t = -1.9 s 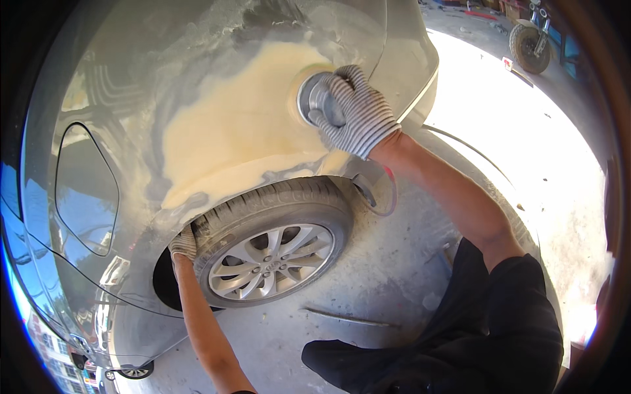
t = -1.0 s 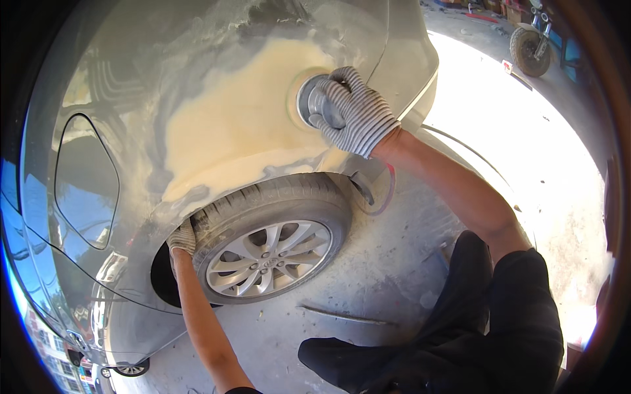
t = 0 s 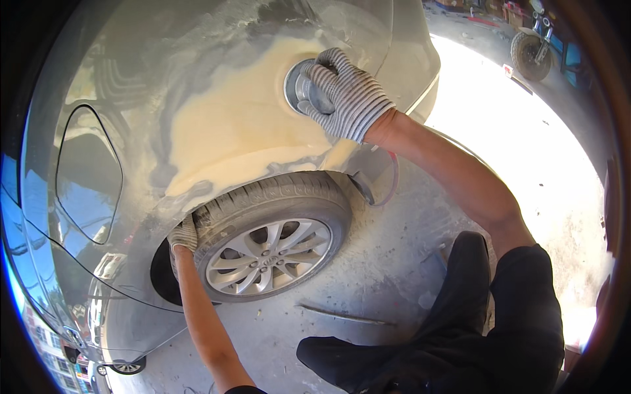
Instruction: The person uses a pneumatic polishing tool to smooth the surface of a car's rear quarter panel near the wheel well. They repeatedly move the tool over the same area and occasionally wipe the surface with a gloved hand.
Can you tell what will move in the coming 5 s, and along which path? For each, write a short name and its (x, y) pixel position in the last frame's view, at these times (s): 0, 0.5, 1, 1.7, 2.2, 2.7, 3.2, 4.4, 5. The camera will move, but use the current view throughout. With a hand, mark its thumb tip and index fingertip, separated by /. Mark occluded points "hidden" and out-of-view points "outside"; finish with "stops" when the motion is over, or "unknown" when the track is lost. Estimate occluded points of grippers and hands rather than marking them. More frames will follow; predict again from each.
pneumatic orbital sander: (311, 88) (315, 67) (300, 71) (312, 49) (304, 87) (328, 74) (331, 90) (325, 106) (315, 110)
right hand: (309, 101)/(316, 64) (310, 83)/(318, 46) (297, 84)/(305, 47) (302, 69)/(316, 34) (303, 101)/(313, 60) (319, 84)/(335, 53) (325, 102)/(339, 69) (316, 118)/(326, 79) (306, 125)/(315, 84)

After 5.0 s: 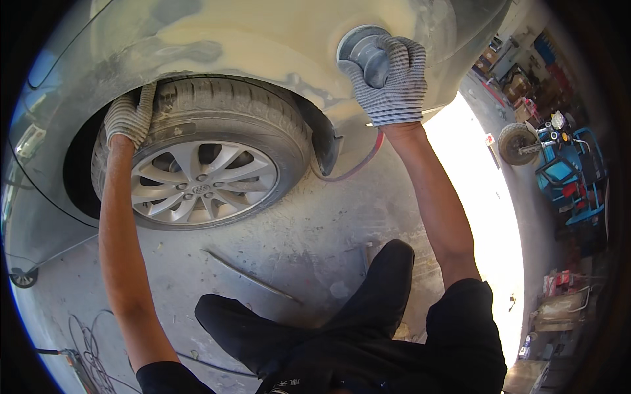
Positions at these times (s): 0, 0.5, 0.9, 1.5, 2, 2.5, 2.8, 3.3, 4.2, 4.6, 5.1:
pneumatic orbital sander: (368, 57) (385, 43) (371, 49) (367, 32) (375, 29) (349, 24) (346, 22) (362, 5) outside outside (316, 11)
right hand: (348, 63)/(387, 39) (352, 52)/(393, 32) (351, 53)/(392, 31) (337, 46)/(377, 20) (341, 41)/(385, 15) (324, 34)/(368, 3) (321, 34)/(366, 4) (323, 21)/outside (296, 11)/outside outside (301, 26)/outside

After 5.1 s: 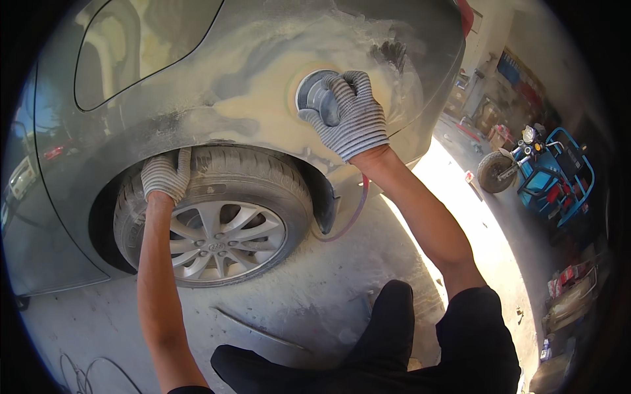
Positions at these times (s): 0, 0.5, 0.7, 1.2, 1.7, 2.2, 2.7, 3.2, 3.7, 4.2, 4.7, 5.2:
pneumatic orbital sander: (321, 97) (355, 88) (336, 110) (363, 107) (371, 156) (365, 250) (358, 238) (352, 226) (343, 227) (339, 228) stops
left hand: (188, 145)/(173, 137) (186, 148)/(170, 139) (185, 148)/(171, 137) (182, 149)/(169, 141) (170, 152)/(159, 141) (242, 239)/(226, 219) (302, 297)/(297, 300) (310, 296)/(301, 292) (319, 299)/(310, 295) (314, 300)/(308, 299) stops
right hand: (312, 109)/(336, 75) (330, 99)/(362, 78) (324, 120)/(351, 94) (344, 116)/(372, 98) (360, 161)/(386, 148) (359, 251)/(375, 241) (351, 244)/(368, 229) (346, 228)/(358, 218) (338, 227)/(352, 215) (335, 229)/(348, 217) stops

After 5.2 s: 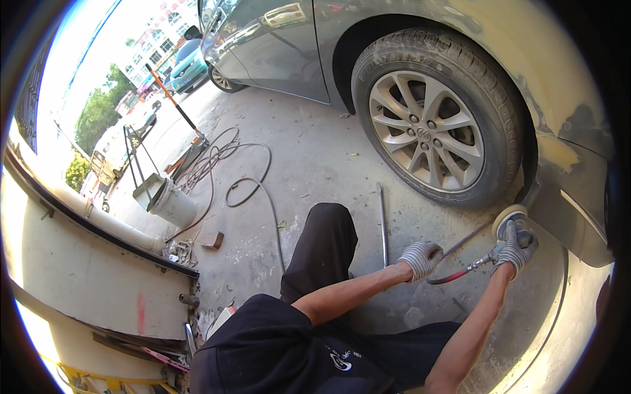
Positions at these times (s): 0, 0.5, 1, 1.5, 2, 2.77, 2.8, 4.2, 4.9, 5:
left hand: (440, 254)/(439, 253) (439, 254)/(438, 251) (437, 240)/(436, 232) (464, 56)/(437, 13) (514, 164)/(535, 144) (518, 170)/(542, 154) (512, 173)/(536, 160) (513, 125)/(528, 89) (441, 86)/(446, 52) (422, 80)/(425, 50)

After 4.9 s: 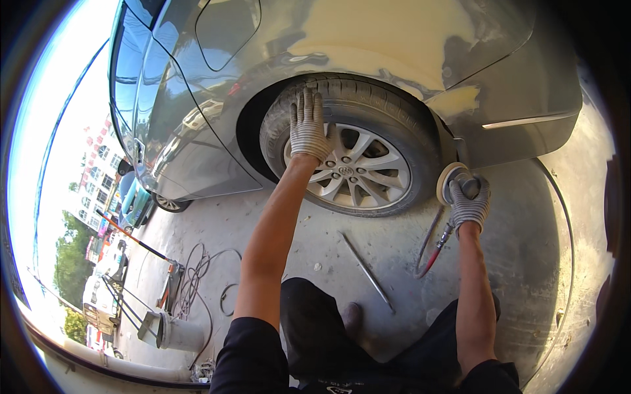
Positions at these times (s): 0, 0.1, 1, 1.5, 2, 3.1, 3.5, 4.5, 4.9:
pneumatic orbital sander: (460, 185) (458, 185) (371, 92) (340, 84) (324, 77) (301, 75) (308, 75) (296, 75) (304, 74)
left hand: (332, 124)/(319, 93) (316, 129)/(304, 102) (323, 84)/(322, 76) (320, 85)/(318, 78) (320, 83)/(321, 79) (321, 95)/(320, 87) (323, 97)/(324, 88) unknown
right hand: (454, 182)/(475, 175) (453, 183)/(474, 175) (364, 95)/(385, 82) (335, 90)/(347, 75) (320, 88)/(326, 68) (296, 93)/(295, 71) (301, 94)/(301, 72) (291, 93)/(292, 71) (294, 92)/(294, 69)

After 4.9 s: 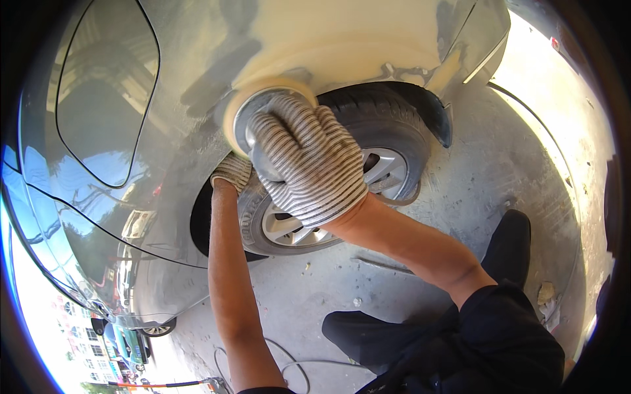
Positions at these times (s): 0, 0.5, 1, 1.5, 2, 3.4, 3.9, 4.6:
pneumatic orbital sander: (267, 124) (281, 120) (295, 110) (293, 111) (314, 102) (322, 104) (342, 93) (372, 88)
left hand: (247, 156)/(237, 141) (250, 142)/(239, 135) (247, 141)/(236, 134) (246, 136)/(238, 132) (245, 134)/(239, 130) (242, 136)/(236, 128) (239, 137)/(233, 128) (237, 137)/(229, 128)
right hand: (260, 160)/(253, 123) (283, 145)/(285, 104) (281, 141)/(290, 98) (287, 138)/(300, 95) (293, 129)/(314, 87) (310, 123)/(338, 85) (323, 112)/(353, 80) (346, 98)/(381, 75)

